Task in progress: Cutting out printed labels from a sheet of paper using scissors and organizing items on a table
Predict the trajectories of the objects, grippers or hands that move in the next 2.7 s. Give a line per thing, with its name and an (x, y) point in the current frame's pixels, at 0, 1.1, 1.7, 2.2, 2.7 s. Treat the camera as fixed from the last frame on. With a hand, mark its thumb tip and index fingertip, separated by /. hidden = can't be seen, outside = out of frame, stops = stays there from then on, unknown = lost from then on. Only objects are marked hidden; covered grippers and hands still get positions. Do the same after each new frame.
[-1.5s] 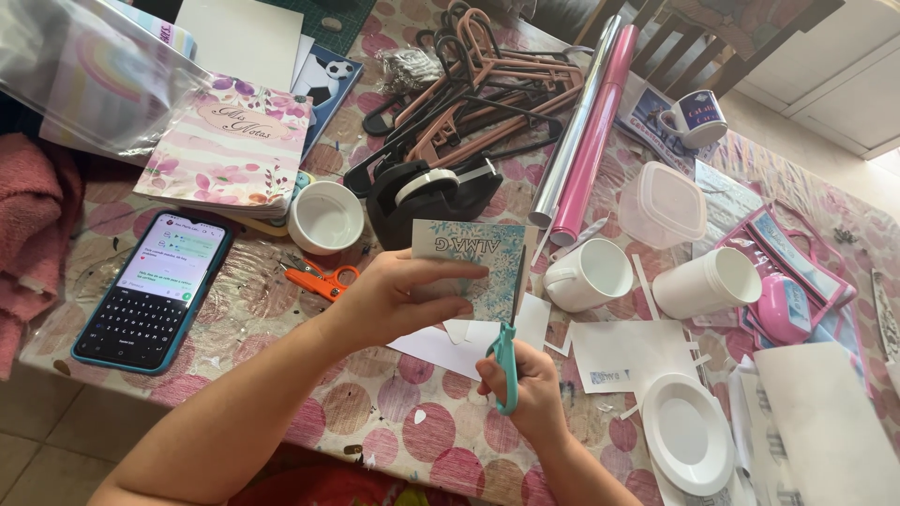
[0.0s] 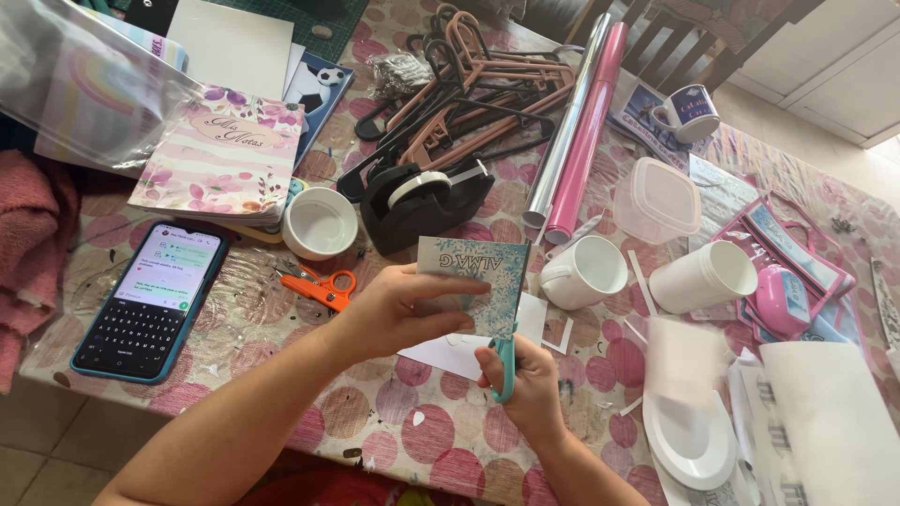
blue patterned printed label: (475, 281) (491, 295) (491, 310) (491, 332) (498, 303)
teal-handled scissors: (506, 351) hidden hidden (503, 273) (503, 273)
left hand: (469, 324)/(486, 292) (477, 334)/(507, 297) (477, 351)/(515, 318) (466, 338)/(496, 310) (463, 307)/(477, 268)
right hand: (480, 351)/(489, 375) (539, 304)/(537, 272) (535, 321)/(532, 285) (511, 341)/(504, 300) (662, 183)/(716, 179)

